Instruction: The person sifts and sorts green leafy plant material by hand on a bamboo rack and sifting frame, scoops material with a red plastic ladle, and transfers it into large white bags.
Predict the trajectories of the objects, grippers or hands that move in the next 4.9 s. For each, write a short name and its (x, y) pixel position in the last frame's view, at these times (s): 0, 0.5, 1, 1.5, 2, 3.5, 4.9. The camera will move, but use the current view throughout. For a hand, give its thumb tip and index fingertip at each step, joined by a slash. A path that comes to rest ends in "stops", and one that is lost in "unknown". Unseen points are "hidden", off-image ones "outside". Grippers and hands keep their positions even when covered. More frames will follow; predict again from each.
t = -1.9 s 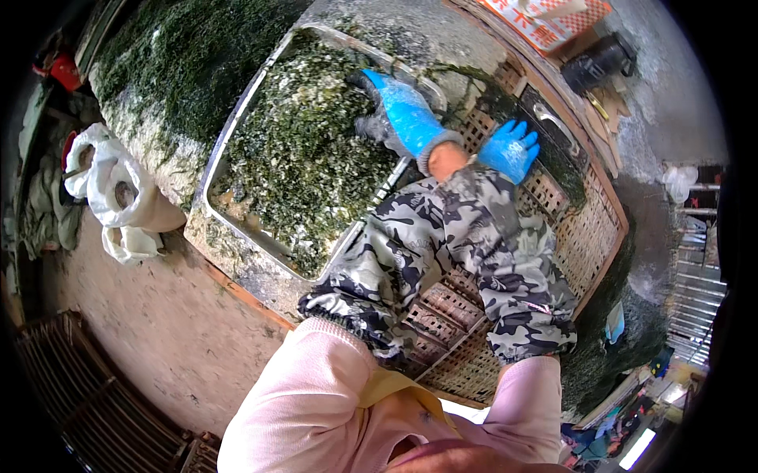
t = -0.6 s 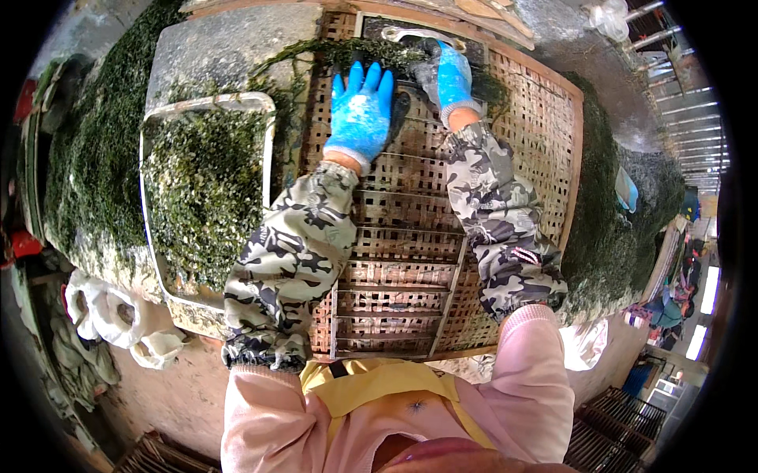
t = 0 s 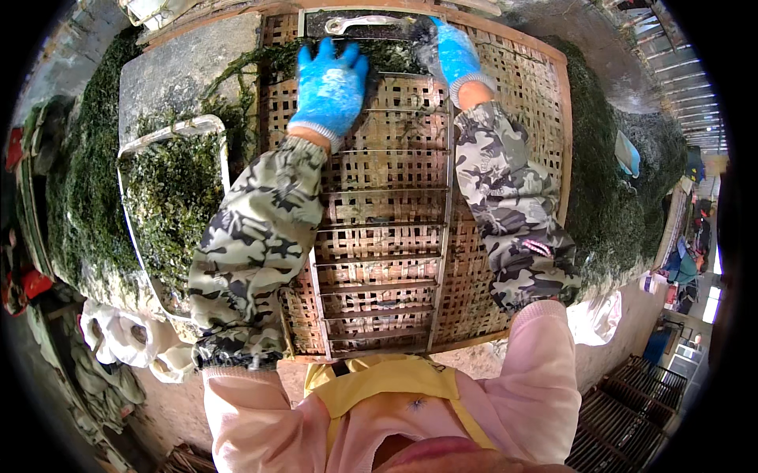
bunch of green leafy strands: (381, 56) (384, 59) (395, 57) (375, 56) (362, 57) (340, 56) (317, 60)
left hand: (351, 77)/(357, 58) (336, 80)/(349, 57) (344, 85)/(357, 58) (334, 79)/(346, 53) (415, 88)/(424, 59) (408, 86)/(414, 60) (272, 79)/(281, 40)
right hand: (429, 29)/(429, 17) (443, 22)/(433, 35) (450, 52)/(447, 50) (438, 22)/(427, 24) (456, 87)/(462, 48) (416, 82)/(422, 53) (331, 73)/(333, 61)

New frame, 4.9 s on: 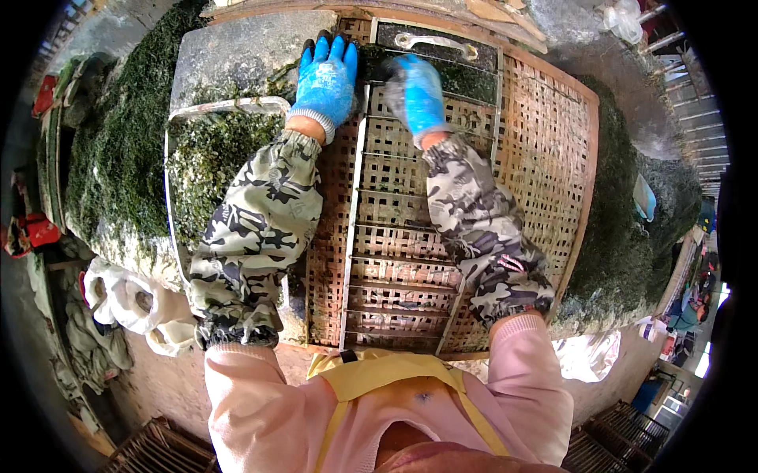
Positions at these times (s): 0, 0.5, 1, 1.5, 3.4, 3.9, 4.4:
bunch of green leafy strands: (381, 66) (432, 77) (439, 76) (441, 73) (427, 68) (382, 70) (455, 81)
left hand: (336, 76)/(350, 41) (349, 62)/(360, 36) (392, 61)/(396, 54) (375, 90)/(381, 64) (422, 172)/(421, 146) stops
right hand: (391, 81)/(395, 70) (387, 92)/(383, 66) (378, 87)/(385, 68) (388, 94)/(393, 87) (443, 80)/(438, 74) (424, 54)/(405, 58) (402, 47)/(395, 38)

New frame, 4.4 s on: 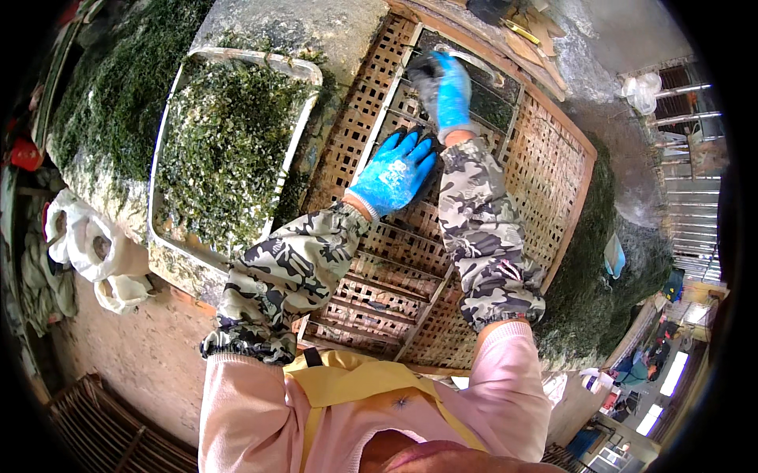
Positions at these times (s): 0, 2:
bunch of green leafy strands: (476, 102) (463, 92)
right hand: (438, 56)/(434, 47) (560, 114)/(544, 99)

